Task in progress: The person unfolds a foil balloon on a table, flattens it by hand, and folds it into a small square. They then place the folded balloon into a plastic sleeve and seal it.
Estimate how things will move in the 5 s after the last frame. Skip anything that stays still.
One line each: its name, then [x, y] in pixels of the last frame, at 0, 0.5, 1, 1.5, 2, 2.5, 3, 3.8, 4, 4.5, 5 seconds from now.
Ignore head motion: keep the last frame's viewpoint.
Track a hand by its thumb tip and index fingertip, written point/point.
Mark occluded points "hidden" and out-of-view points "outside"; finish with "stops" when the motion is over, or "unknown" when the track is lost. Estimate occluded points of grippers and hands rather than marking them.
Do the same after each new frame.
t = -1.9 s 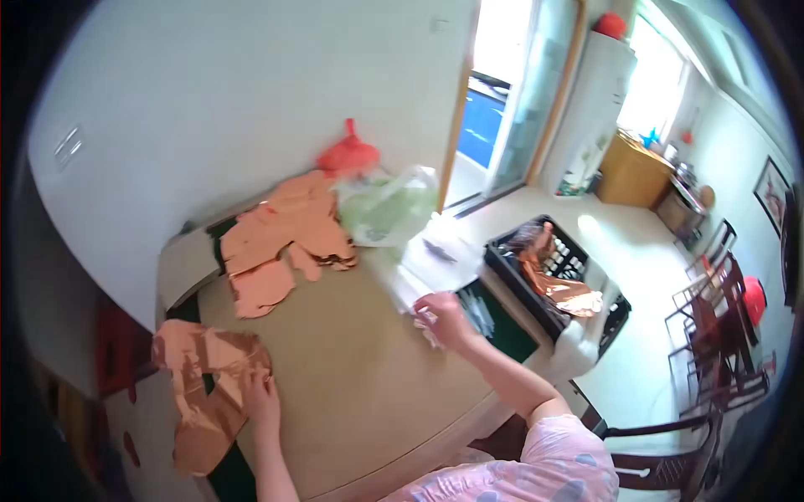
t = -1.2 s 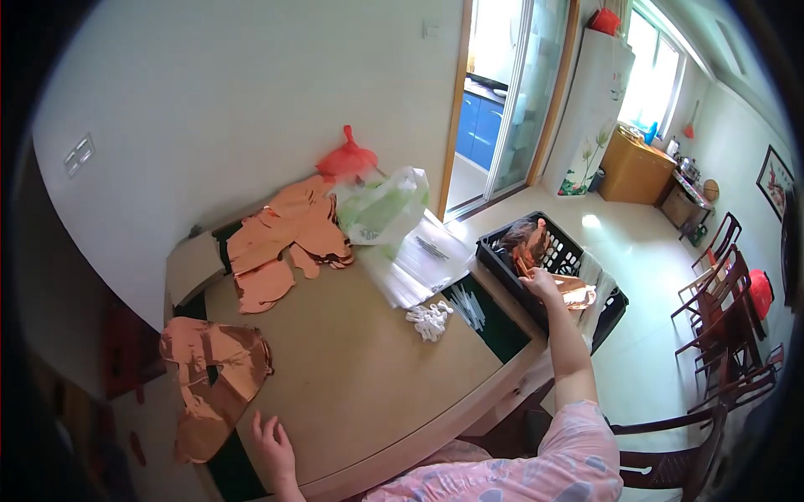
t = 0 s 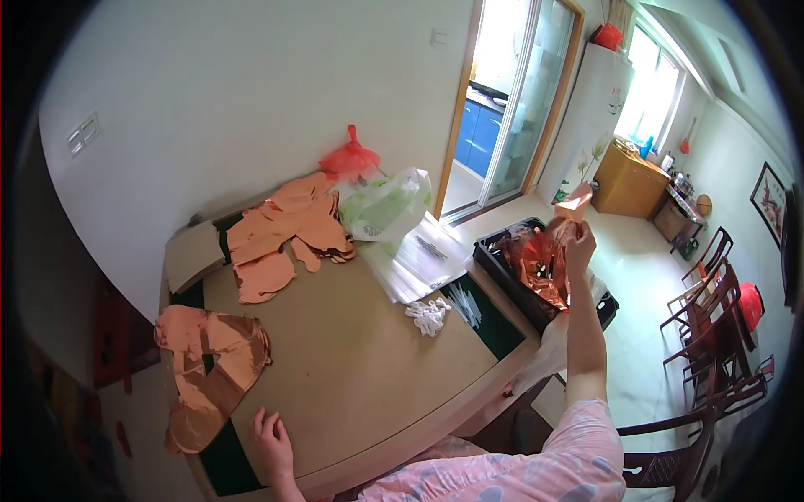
rose-gold letter A foil balloon: [548, 260] [458, 342] [345, 375] [326, 368] [322, 343] [321, 338] [329, 333] [332, 330] [332, 330] [330, 333] [272, 354]
rose-gold tapered foil balloon: [310, 218] [310, 218] [310, 218] [310, 218] [310, 218] [310, 218] [310, 221] [314, 209] [334, 143] [323, 224] [348, 327]
left hand: [279, 424]/[276, 419] [349, 403]/[334, 378] [307, 400]/[287, 389] [264, 372]/[247, 360] [268, 367]/[264, 356] [296, 370]/[286, 353] [298, 321]/[290, 302] [327, 261]/[319, 248] unknown
right hand: [577, 222]/[578, 226] [395, 319]/[400, 319] [387, 341]/[386, 326] [364, 323]/[362, 317] [349, 295]/[347, 288] [341, 301]/[340, 295] [327, 248]/[329, 244] [327, 161]/[331, 169] [341, 112]/[341, 122] [337, 272]/[343, 272] [348, 398]/[355, 389]

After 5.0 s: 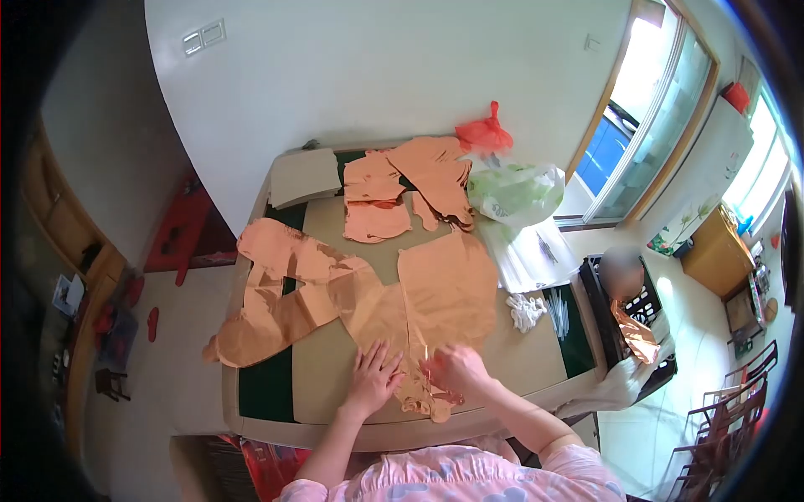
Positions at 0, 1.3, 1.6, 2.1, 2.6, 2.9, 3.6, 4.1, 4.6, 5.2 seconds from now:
rose-gold tapered foil balloon: [445, 295] [435, 315] [434, 335] stops
rose-gold rounded elongated foil balloon: [376, 198] [376, 198] [376, 198] [371, 196] [370, 197] [370, 192] [370, 190] [385, 147] [426, 98] [455, 163]
left hand: [402, 376]/[399, 354] [387, 333]/[384, 303] [370, 246]/[368, 234] [362, 238]/[361, 236] [363, 229]/[359, 229] [362, 223]/[358, 225] [359, 218]/[353, 208] [374, 203]/[376, 191] [373, 189]/[372, 164] [430, 196]/[408, 133]
right hand: [427, 365]/[437, 359] [422, 310]/[419, 282] [401, 242]/[393, 224] [389, 220]/[391, 218] [379, 211]/[383, 209] [376, 217]/[377, 215] [377, 202]/[379, 202] [413, 129]/[411, 127] [476, 73]/[470, 67] [511, 74]/[500, 70]

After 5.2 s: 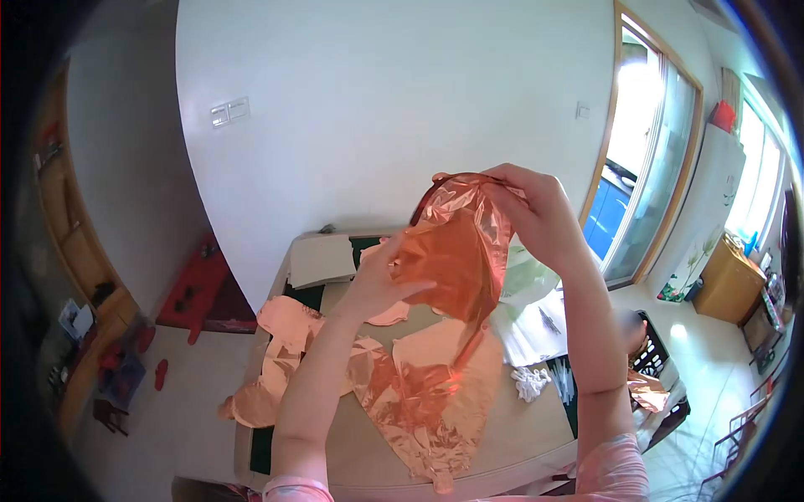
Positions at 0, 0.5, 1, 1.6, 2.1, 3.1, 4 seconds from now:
rose-gold rounded elongated foil balloon: [455, 257] [448, 328] [443, 312] [440, 326] [443, 331] [435, 320] [437, 388]
left hand: [433, 288]/[414, 232] [426, 291]/[427, 263] [414, 298]/[416, 305] [391, 366]/[394, 351] [432, 325]/[432, 300] [410, 332]/[413, 317] [426, 437]/[435, 429]
right hand: [491, 188]/[483, 183] [524, 227]/[520, 221] [521, 255]/[519, 235] [519, 241]/[516, 237] [491, 263]/[480, 249] [456, 330]/[454, 320] [474, 369]/[466, 346]

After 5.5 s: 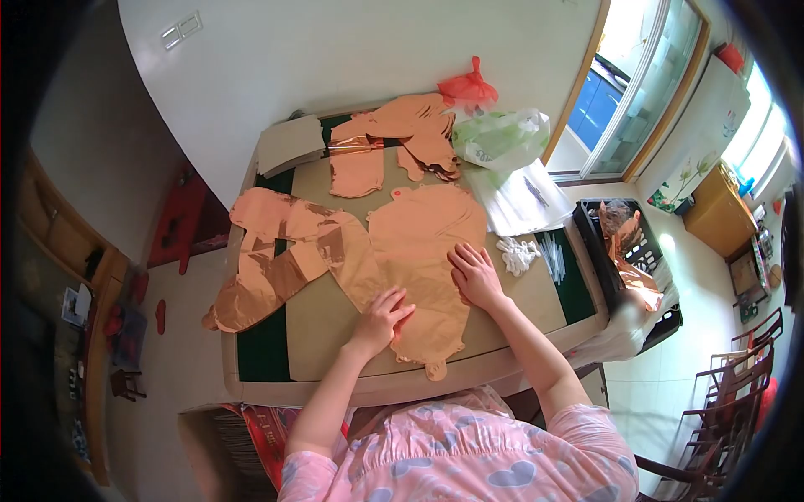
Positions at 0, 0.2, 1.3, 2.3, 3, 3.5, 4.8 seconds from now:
left hand: [400, 314]/[411, 306] [413, 308]/[418, 291] [429, 295]/[426, 270] [437, 304]/[437, 280] [437, 304]/[430, 274] [419, 286]/[420, 267] [428, 262]/[421, 239]
right hand: [455, 270]/[453, 253] [455, 271]/[453, 254] [456, 271]/[452, 253] [455, 272]/[453, 254] [462, 265]/[458, 247] [439, 284]/[435, 264] [460, 193]/[465, 188]

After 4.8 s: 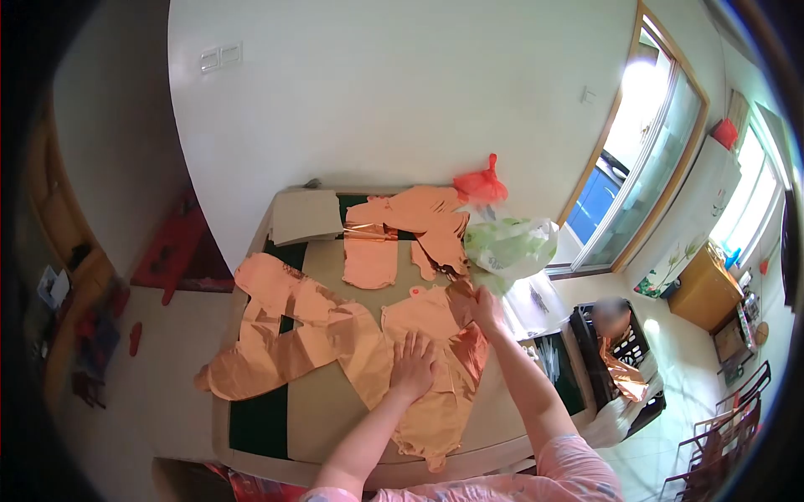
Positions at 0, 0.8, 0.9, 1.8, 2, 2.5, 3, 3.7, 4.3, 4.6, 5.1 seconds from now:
rose-gold rounded elongated foil balloon: [435, 358] [430, 357] [430, 356] [430, 359] [429, 363] [425, 364] [426, 365] [421, 370] stops
left hand: [435, 363]/[431, 340] [436, 360]/[431, 339] [436, 361]/[430, 338] [436, 362]/[430, 340] [436, 363]/[430, 340] [438, 362]/[431, 339] [438, 363]/[431, 339] [434, 333]/[443, 312] [418, 334]/[425, 320] [433, 329]/[438, 317] [430, 309]/[427, 292]
right hand: [472, 299]/[476, 293] [452, 312]/[461, 305] [452, 310]/[461, 306] [457, 304]/[463, 298] [442, 291]/[442, 280] [446, 341]/[442, 323] [448, 342]/[443, 323] [437, 356]/[430, 336] stops

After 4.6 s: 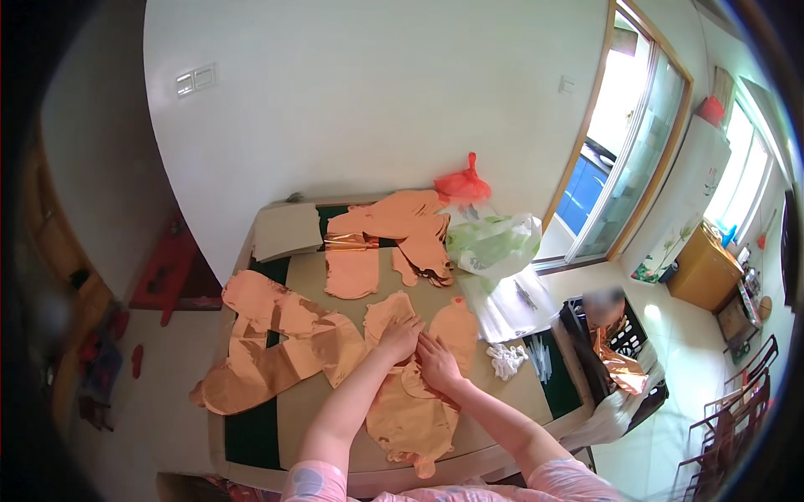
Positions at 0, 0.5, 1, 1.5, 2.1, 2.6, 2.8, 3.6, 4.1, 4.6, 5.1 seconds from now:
rose-gold letter A foil balloon: [454, 331] [454, 331] [454, 331] [445, 353] [426, 358] [405, 353] [402, 353] [406, 354] [397, 356] [403, 361] [406, 360]
rose-gold rounded elongated foil balloon: [407, 378] [409, 380] [407, 377] [411, 380] [408, 386] [412, 412] [411, 412] [408, 410] [413, 419] stops
left hand: [416, 334]/[422, 322] [413, 314]/[410, 298] [412, 352]/[409, 330] [414, 351]/[409, 331] [413, 352]/[409, 329] [418, 351]/[407, 329] [417, 352]/[408, 329] [388, 333]/[380, 317] [415, 374]/[414, 357] stops
right hand: [423, 360]/[416, 338] [420, 361]/[415, 338] [420, 360]/[415, 337] [455, 355]/[471, 340] [438, 347]/[440, 331] [435, 355]/[435, 337] [429, 361]/[425, 341] [426, 365]/[420, 349] [426, 366]/[420, 349] [449, 408]/[435, 392] [471, 445]/[450, 426]

